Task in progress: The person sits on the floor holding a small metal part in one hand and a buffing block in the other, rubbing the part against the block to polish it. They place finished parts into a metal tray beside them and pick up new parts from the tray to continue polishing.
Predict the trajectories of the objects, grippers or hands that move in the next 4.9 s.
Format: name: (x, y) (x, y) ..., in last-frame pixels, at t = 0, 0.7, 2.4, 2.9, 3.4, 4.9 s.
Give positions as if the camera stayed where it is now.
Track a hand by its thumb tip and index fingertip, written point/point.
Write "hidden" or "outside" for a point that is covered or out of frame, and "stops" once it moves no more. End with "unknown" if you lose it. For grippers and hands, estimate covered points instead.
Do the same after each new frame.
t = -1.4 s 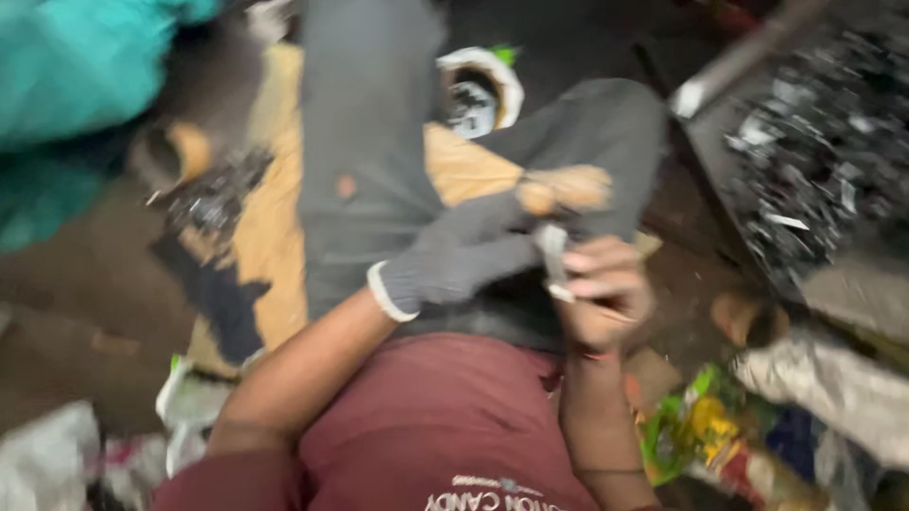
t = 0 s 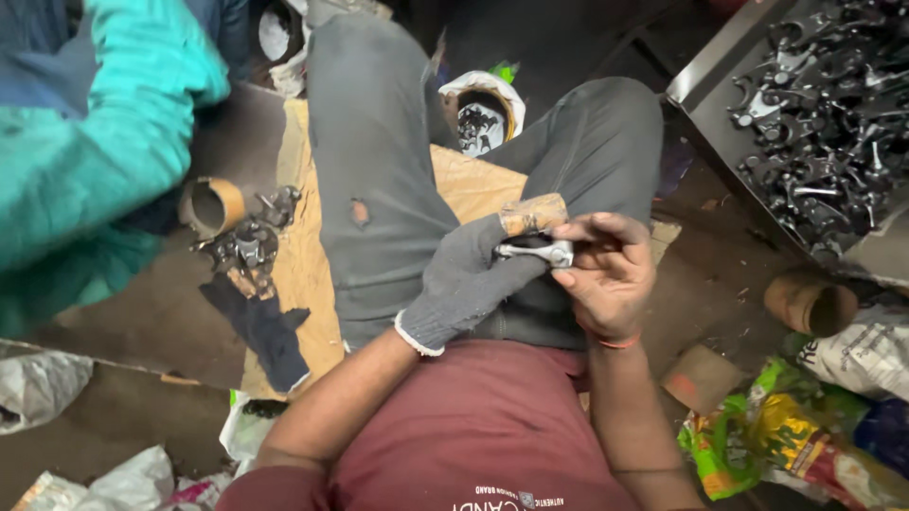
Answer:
forked metal part: (540, 253) (545, 267) (501, 267) (491, 264) (498, 266) hidden
forked metal part: hidden hidden hidden hidden (704, 136) (548, 232)
left hand: (543, 259)/(550, 205) (529, 250)/(560, 256) (540, 215)/(574, 204) (507, 218)/(536, 223) (521, 229)/(534, 209) (518, 247)/(539, 215)
right hand: (558, 275)/(600, 213) (569, 273)/(577, 241) (710, 107)/(732, 83) (704, 120)/(714, 90) (698, 154)/(719, 133) (573, 236)/(563, 221)

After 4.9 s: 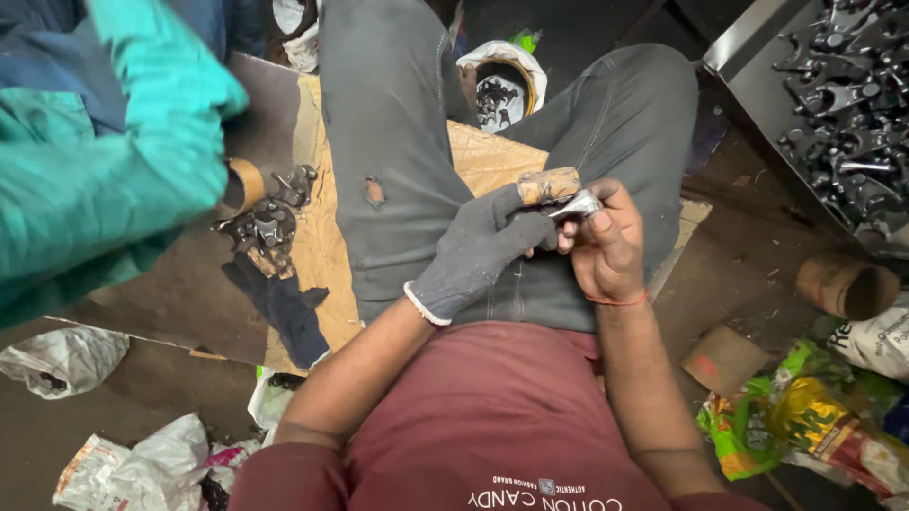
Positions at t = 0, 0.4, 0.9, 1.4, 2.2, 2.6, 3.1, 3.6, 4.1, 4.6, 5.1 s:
forked metal part: (575, 207) (580, 207) (580, 190) (578, 192) (563, 178) (587, 56) outside outside outside hidden hidden
left hand: (544, 223)/(567, 189) (540, 197)/(555, 179) (553, 194)/(570, 190) (550, 194)/(563, 178) (547, 183)/(526, 205) (570, 57)/(572, 72) outside outside outside (599, 21)/outside (588, 29)/outside
right hand: (602, 212)/(590, 196) (593, 225)/(607, 190) (588, 216)/(620, 189) (584, 215)/(611, 193) (582, 201)/(580, 195) (612, 75)/(584, 90) outside outside (566, 51)/(573, 43) (808, 44)/(855, 18) (765, 29)/(786, 28)

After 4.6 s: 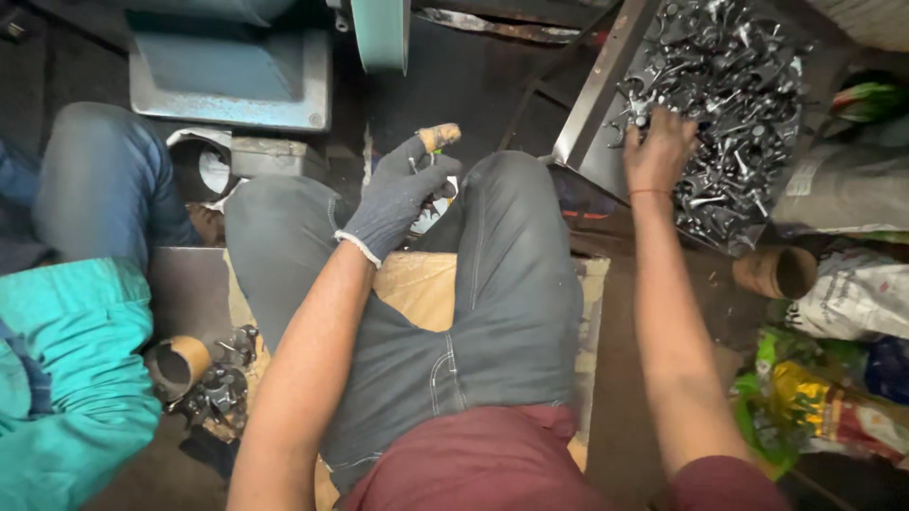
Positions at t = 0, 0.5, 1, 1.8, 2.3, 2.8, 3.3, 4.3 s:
forked metal part: hidden (604, 143) (472, 210) (486, 204) (453, 241) (438, 236) hidden hidden
left hand: (449, 169)/(452, 134) (443, 176)/(449, 143) (460, 221)/(462, 174) (455, 205)/(462, 181) (447, 204)/(461, 191) (434, 201)/(455, 184) (617, 123)/(605, 116) (519, 280)/(495, 215)
right hand: (626, 126)/(648, 104) (586, 129)/(600, 126) (496, 211)/(484, 204) (507, 210)/(493, 193) (459, 242)/(466, 221) (675, 148)/(712, 107) (669, 166)/(684, 139) (610, 206)/(656, 166)

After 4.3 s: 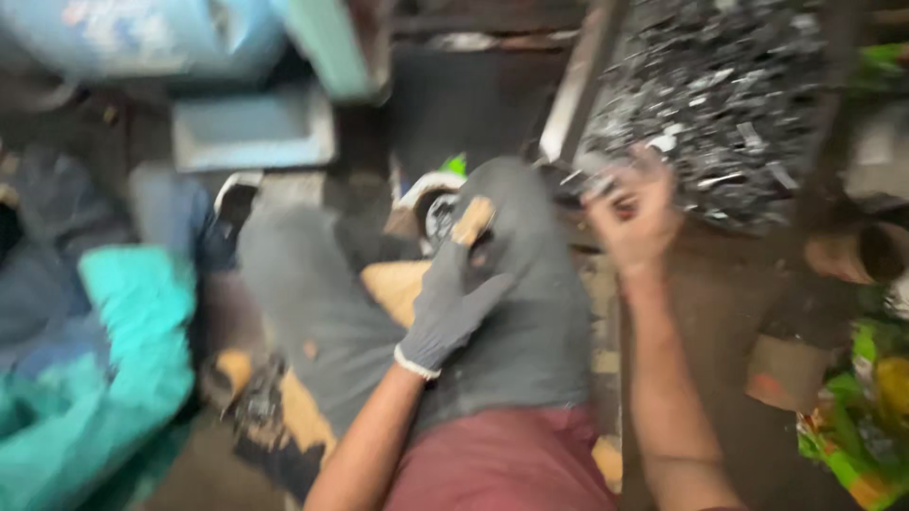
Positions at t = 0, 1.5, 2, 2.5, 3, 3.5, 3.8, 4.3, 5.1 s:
forked metal part: (596, 185) (478, 343) (516, 291) hidden hidden hidden hidden hidden hidden
forked metal part: hidden hidden hidden hidden (604, 239) (473, 328) (482, 331) (480, 319) (491, 325)
left hand: (506, 279)/(476, 219) (445, 331)/(455, 299) (435, 333)/(440, 294) (475, 322)/(481, 294) (490, 331)/(460, 275) (445, 336)/(444, 302) (453, 340)/(452, 313) (442, 328)/(447, 290) (444, 335)/(442, 286)
right hand: (601, 198)/(639, 151) (483, 363)/(515, 304) (520, 301)/(545, 270) (762, 150)/(804, 133) (637, 219)/(619, 229) (499, 290)/(494, 311) (506, 293)/(498, 316) (515, 334)/(509, 301) (507, 346)/(525, 310)

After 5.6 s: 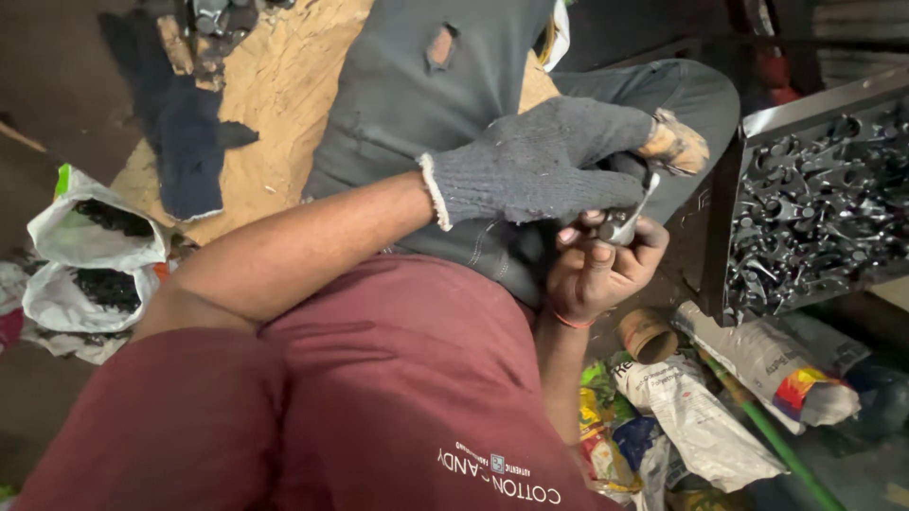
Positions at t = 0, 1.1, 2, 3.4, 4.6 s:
forked metal part: (629, 213) (601, 203) hidden hidden hidden
forked metal part: hidden hidden (779, 242) (679, 229) (577, 184)
left hand: (628, 184)/(664, 148) (599, 180)/(618, 148) (585, 184)/(603, 161) (602, 215)/(641, 159) (582, 212)/(584, 147)
right hand: (604, 249)/(635, 224) (582, 231)/(611, 208) (775, 225)/(795, 224) (692, 244)/(704, 244) (557, 201)/(557, 177)

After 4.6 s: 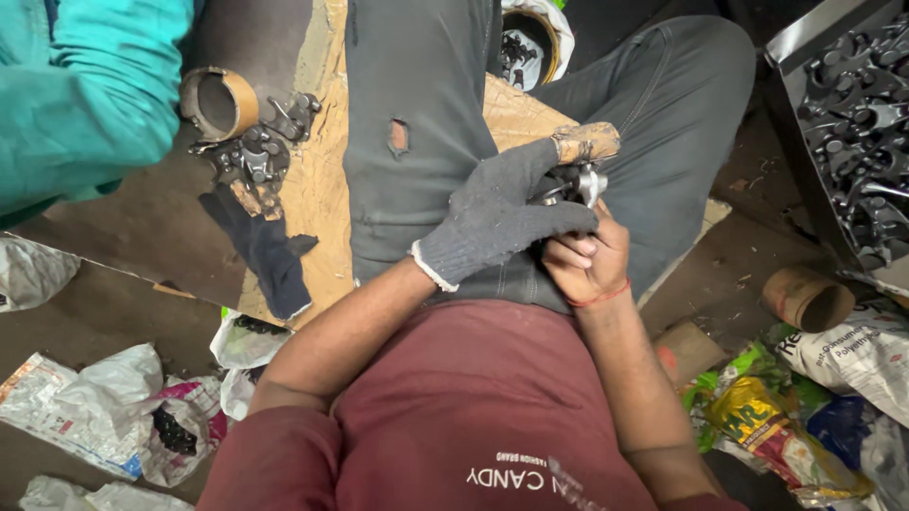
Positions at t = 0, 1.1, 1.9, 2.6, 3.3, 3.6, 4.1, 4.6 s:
forked metal part: (589, 186) (591, 188) (585, 178) (590, 190) (599, 211) hidden hidden hidden
left hand: (591, 217)/(576, 152) (574, 183)/(580, 146) (571, 171)/(598, 135) (583, 179)/(606, 149) (543, 132)/(586, 132) (547, 147)/(574, 142) (560, 156)/(580, 152) (575, 161)/(593, 149)
right hand: (584, 205)/(573, 183) (585, 209)/(593, 225) (604, 189)/(596, 185) (593, 203)/(585, 181) (578, 205)/(601, 199) (647, 184)/(660, 173) (873, 180)/(908, 168) outside

